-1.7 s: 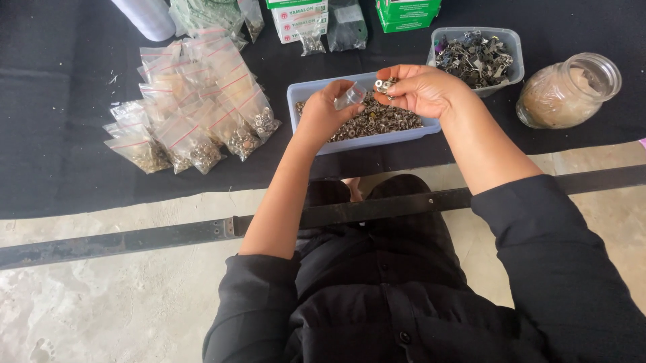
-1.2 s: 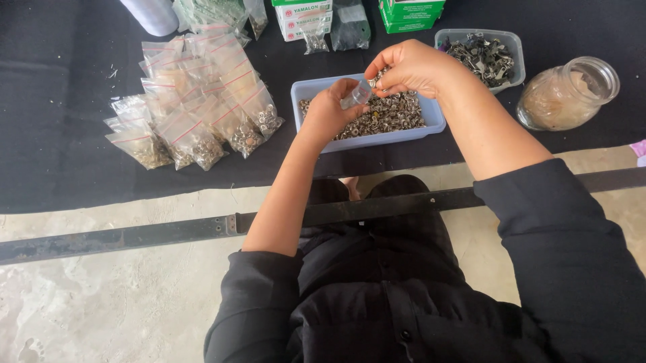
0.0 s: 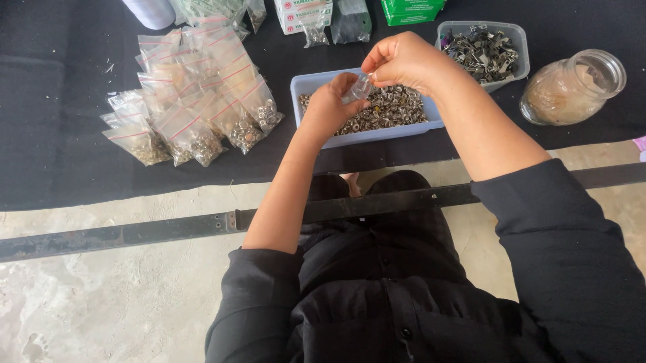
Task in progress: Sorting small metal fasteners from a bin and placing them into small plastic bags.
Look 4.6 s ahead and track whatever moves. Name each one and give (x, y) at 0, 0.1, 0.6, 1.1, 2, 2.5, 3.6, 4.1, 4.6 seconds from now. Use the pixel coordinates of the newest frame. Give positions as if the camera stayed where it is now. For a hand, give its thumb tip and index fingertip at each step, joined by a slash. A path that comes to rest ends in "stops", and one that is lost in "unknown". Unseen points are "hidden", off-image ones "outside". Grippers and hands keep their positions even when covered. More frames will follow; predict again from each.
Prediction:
bunch of silver metal fasteners: hidden hidden hidden hidden hidden (389, 104) (379, 70) (374, 70) hidden
right hand: (372, 80)/(364, 71) (370, 79)/(364, 71) (371, 77)/(359, 74) (364, 74)/(353, 71) (371, 128)/(375, 120) (386, 97)/(384, 93) (378, 73)/(369, 66) (369, 80)/(359, 76) (370, 80)/(355, 80)

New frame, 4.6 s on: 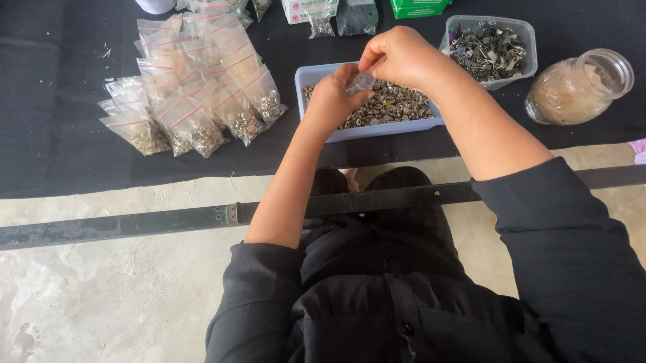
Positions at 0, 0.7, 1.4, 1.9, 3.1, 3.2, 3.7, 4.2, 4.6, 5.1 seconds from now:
small clear zip bag: (360, 84) (359, 82) (358, 80) (348, 67) (358, 80) (358, 80) (359, 78) (356, 80) (367, 82) (399, 120)
bunch of silver metal fasteners: hidden hidden hidden hidden (396, 63) (387, 58) (371, 62) hidden hidden hidden
left hand: (371, 96)/(360, 73) (370, 94)/(359, 76) (369, 93)/(358, 71) (359, 76)/(347, 57) (370, 92)/(360, 70) (371, 91)/(360, 70) (369, 92)/(359, 72) (367, 94)/(360, 70) (372, 91)/(368, 55) (404, 139)/(415, 127)
right hand: (377, 73)/(361, 72) (373, 68)/(357, 72) (399, 81)/(385, 87) (359, 123)/(356, 104) (392, 65)/(389, 58) (384, 61)/(380, 53) (373, 56)/(366, 52) (387, 76)/(369, 57) (379, 82)/(376, 75) (405, 96)/(412, 98)

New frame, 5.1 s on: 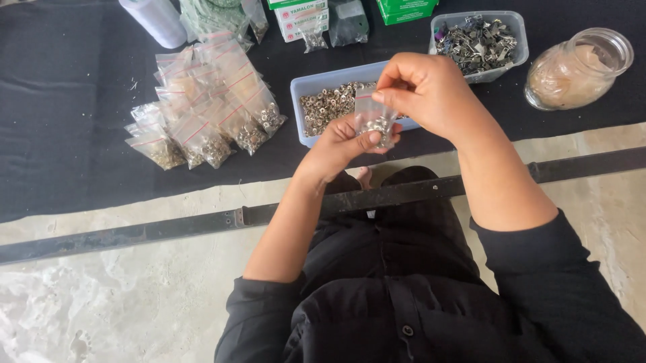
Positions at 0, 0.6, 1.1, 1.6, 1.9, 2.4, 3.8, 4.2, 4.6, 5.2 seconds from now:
small clear zip bag: (374, 119) (387, 145) (377, 172) (364, 183) (368, 170) (338, 183) (254, 132) stops
left hand: (380, 136)/(392, 125) (398, 183)/(410, 165) (384, 206)/(393, 181) (379, 205)/(382, 192) (362, 190)/(371, 184) (327, 189)/(329, 185) (329, 191)/(307, 161) (330, 190)/(315, 160) stops
right hand: (375, 96)/(381, 97) (403, 133)/(405, 133) (381, 181)/(388, 180) (363, 187)/(369, 188) (367, 170)/(373, 171) (348, 185)/(345, 177) (569, 65)/(566, 64) (592, 51)/(604, 67) (620, 51)/(613, 50) (564, 71)/(567, 75)

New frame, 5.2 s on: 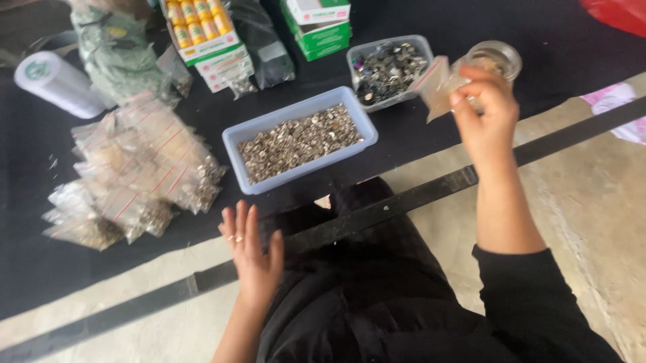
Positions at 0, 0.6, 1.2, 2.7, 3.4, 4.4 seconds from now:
small clear zip bag: (436, 89) (312, 214) (306, 213) (329, 258) (305, 252) (304, 249)
left hand: (275, 234)/(253, 210) (302, 218)/(316, 214) (284, 218)/(294, 216) (346, 271)/(338, 234) (311, 262)/(316, 230) (305, 251)/(311, 223)
right hand: (456, 91)/(459, 94) (329, 221)/(333, 218) (332, 217)/(327, 223) (326, 278)/(342, 268) (345, 210)/(335, 203) (330, 123)/(339, 127)

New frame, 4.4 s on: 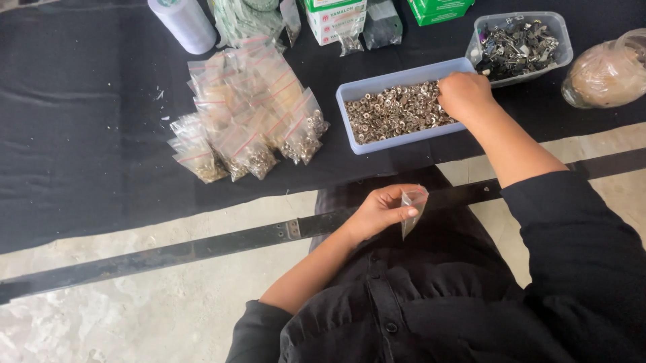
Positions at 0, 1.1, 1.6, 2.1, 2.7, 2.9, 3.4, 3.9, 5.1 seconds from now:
small clear zip bag: (413, 211) (398, 171) (382, 120) (396, 94) (397, 107) stops
bunch of silver metal fasteners: hidden hidden hidden (431, 103) (436, 96) (433, 94) (436, 77) stops
left hand: (418, 213)/(421, 188) (398, 171)/(395, 144) (388, 124)/(375, 96) (412, 106)/(393, 80) (416, 120)/(395, 93) (419, 122)/(399, 94) (414, 119)/(397, 95) stops
right hand: (441, 93)/(447, 99) (403, 134)/(393, 121) (427, 130)/(408, 121) (428, 110)/(421, 103) (437, 97)/(425, 85) (438, 92)/(426, 81) (441, 83)/(427, 71) (432, 88)/(417, 82) (434, 90)/(418, 84)

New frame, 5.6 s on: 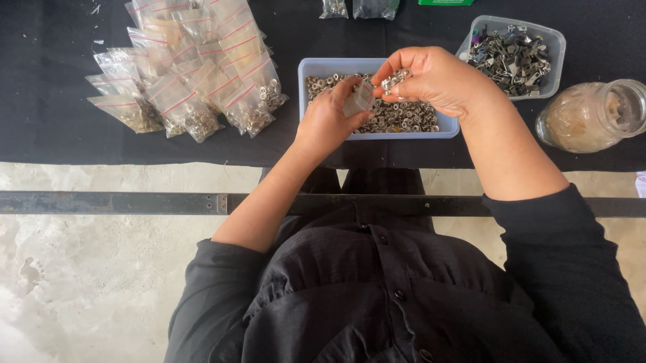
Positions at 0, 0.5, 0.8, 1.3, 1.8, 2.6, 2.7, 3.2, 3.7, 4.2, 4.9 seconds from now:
small clear zip bag: (359, 99) (357, 100) (358, 100) (359, 100) (358, 100) (358, 100) (357, 100) (357, 100) (358, 100) (358, 98) (351, 87)
bunch of silver metal fasteners: (394, 81) (389, 81) (390, 76) (388, 77) (381, 76) (386, 82) (386, 81) (379, 85) (378, 84) hidden hidden
left hand: (370, 115)/(359, 80) (369, 116)/(360, 81) (370, 116)/(359, 82) (370, 114)/(361, 82) (369, 113)/(359, 81) (368, 113)/(359, 85) (368, 113)/(360, 84) (368, 113)/(358, 84) (368, 113)/(357, 83) (368, 113)/(358, 83) (363, 101)/(350, 75)
right hand: (390, 92)/(378, 83) (387, 93)/(374, 79) (385, 92)/(376, 77) (380, 93)/(370, 79) (373, 91)/(364, 77) (378, 91)/(363, 89) (386, 93)/(365, 87) (385, 93)/(364, 90) (378, 88)/(359, 84) (379, 82)/(358, 75) (391, 117)/(378, 106)

